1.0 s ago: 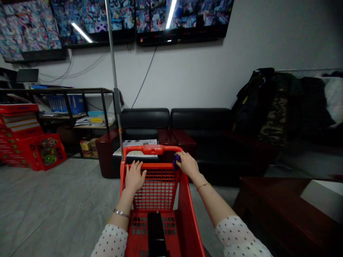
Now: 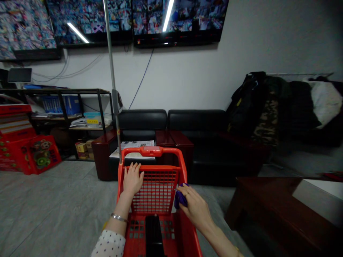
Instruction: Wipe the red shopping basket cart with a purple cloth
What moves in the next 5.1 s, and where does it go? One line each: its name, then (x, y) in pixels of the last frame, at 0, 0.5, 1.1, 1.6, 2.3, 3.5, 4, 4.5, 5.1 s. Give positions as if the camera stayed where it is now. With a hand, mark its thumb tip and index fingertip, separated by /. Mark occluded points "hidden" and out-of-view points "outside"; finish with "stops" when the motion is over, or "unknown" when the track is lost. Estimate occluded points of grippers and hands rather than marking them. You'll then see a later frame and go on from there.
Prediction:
purple cloth: (181, 198) (177, 187) (177, 179) (176, 185) (180, 200) (135, 173) (136, 171) (141, 167) (138, 173)
left hand: (142, 172)/(140, 164) (141, 171)/(139, 164) (142, 172)/(141, 164) (142, 172)/(141, 164) (141, 177)/(139, 165) (123, 203)/(123, 180) (124, 204)/(125, 180) (128, 205)/(128, 178) (128, 205)/(128, 178)
right hand: (184, 201)/(176, 189) (179, 187)/(172, 177) (179, 181)/(173, 175) (178, 186)/(172, 180) (184, 203)/(175, 192) (138, 172)/(134, 168) (135, 175)/(131, 169) (137, 165)/(136, 164) (140, 171)/(137, 166)

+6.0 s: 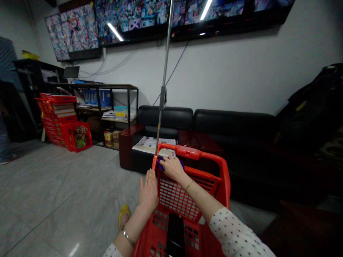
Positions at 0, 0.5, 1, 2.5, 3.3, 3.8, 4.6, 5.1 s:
purple cloth: (163, 166) (178, 167) (165, 165) (163, 164) (177, 166) (171, 163) (189, 162) (205, 186)
red shopping basket cart: (181, 211) (179, 210) (177, 209) (178, 211) (178, 212) (177, 210) (176, 214) (176, 217)
right hand: (164, 167)/(161, 164) (182, 174)/(179, 167) (166, 170)/(164, 160) (165, 170)/(162, 164) (179, 168)/(180, 164) (167, 167)/(171, 162) (188, 159)/(190, 160) (205, 196)/(204, 186)

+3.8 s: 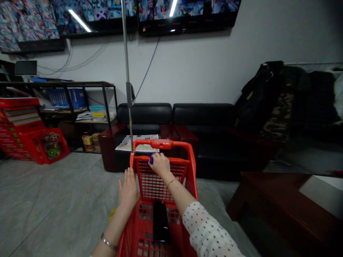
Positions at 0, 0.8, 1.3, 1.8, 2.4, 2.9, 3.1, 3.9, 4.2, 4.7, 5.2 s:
purple cloth: (152, 159) (167, 155) (184, 174) (184, 167) (185, 201) (183, 177) (186, 198) (181, 174) (179, 147) (183, 170) (187, 191)
red shopping basket cart: (161, 202) (160, 206) (160, 209) (160, 207) (160, 207) (159, 206) (159, 207) (158, 205) (159, 202) (159, 207) (157, 217)
right hand: (149, 163)/(152, 158) (167, 152)/(168, 154) (184, 183)/(183, 174) (183, 177)/(182, 170) (180, 205)/(180, 196) (182, 181)/(179, 173) (189, 206)/(182, 191) (184, 180)/(180, 170) (180, 150)/(181, 145) (185, 180)/(183, 169) (181, 200)/(182, 189)

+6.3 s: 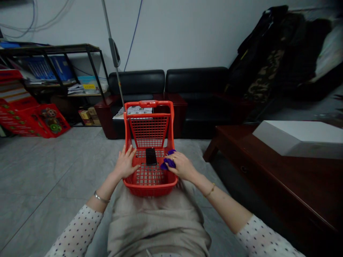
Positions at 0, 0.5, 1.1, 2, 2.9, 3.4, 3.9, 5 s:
purple cloth: (169, 161) (170, 173) (168, 176) (167, 149) (167, 131) (168, 145) (166, 126) (168, 146)
left hand: (139, 165)/(136, 149) (138, 163)/(136, 149) (136, 164)/(135, 149) (136, 166)/(136, 149) (135, 171)/(137, 151) (135, 168)/(135, 151) stops
right hand: (166, 164)/(164, 159) (167, 173)/(163, 168) (167, 178)/(163, 173) (168, 154)/(166, 144) (168, 136)/(167, 129) (169, 150)/(167, 141) (166, 130)/(166, 123) (170, 149)/(165, 143)

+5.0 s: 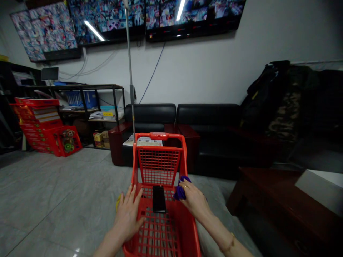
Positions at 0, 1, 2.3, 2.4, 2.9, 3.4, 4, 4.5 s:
purple cloth: (181, 189) (166, 141) (155, 147) (154, 147) (156, 148) (157, 149) (167, 128) (162, 133)
red shopping basket cart: (160, 198) (160, 180) (159, 178) (158, 178) (160, 179) (160, 180) (160, 180) (159, 176)
left hand: (140, 217)/(141, 190) (146, 160)/(140, 148) (147, 156)/(147, 145) (146, 156)/(146, 145) (146, 156)/(147, 146) stops
right hand: (184, 195)/(178, 185) (168, 143)/(167, 138) (155, 145)/(158, 145) (155, 146)/(157, 146) (157, 146)/(158, 146) (157, 147)/(159, 147) (169, 128)/(170, 126) (160, 131)/(165, 134)

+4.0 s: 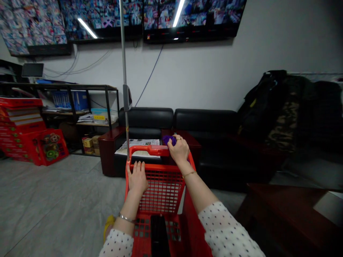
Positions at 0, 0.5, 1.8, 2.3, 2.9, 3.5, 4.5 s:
purple cloth: (169, 140) (162, 145) (162, 147) (149, 148) (178, 158) (180, 155) (184, 165)
red shopping basket cart: (161, 210) (160, 205) (160, 208) (159, 208) (162, 215) (161, 214) (161, 240)
right hand: (172, 140)/(173, 137) (160, 143)/(165, 146) (165, 145)/(166, 146) (148, 150)/(148, 147) (179, 163)/(179, 156) (181, 155)/(184, 149) (185, 173)/(187, 163)

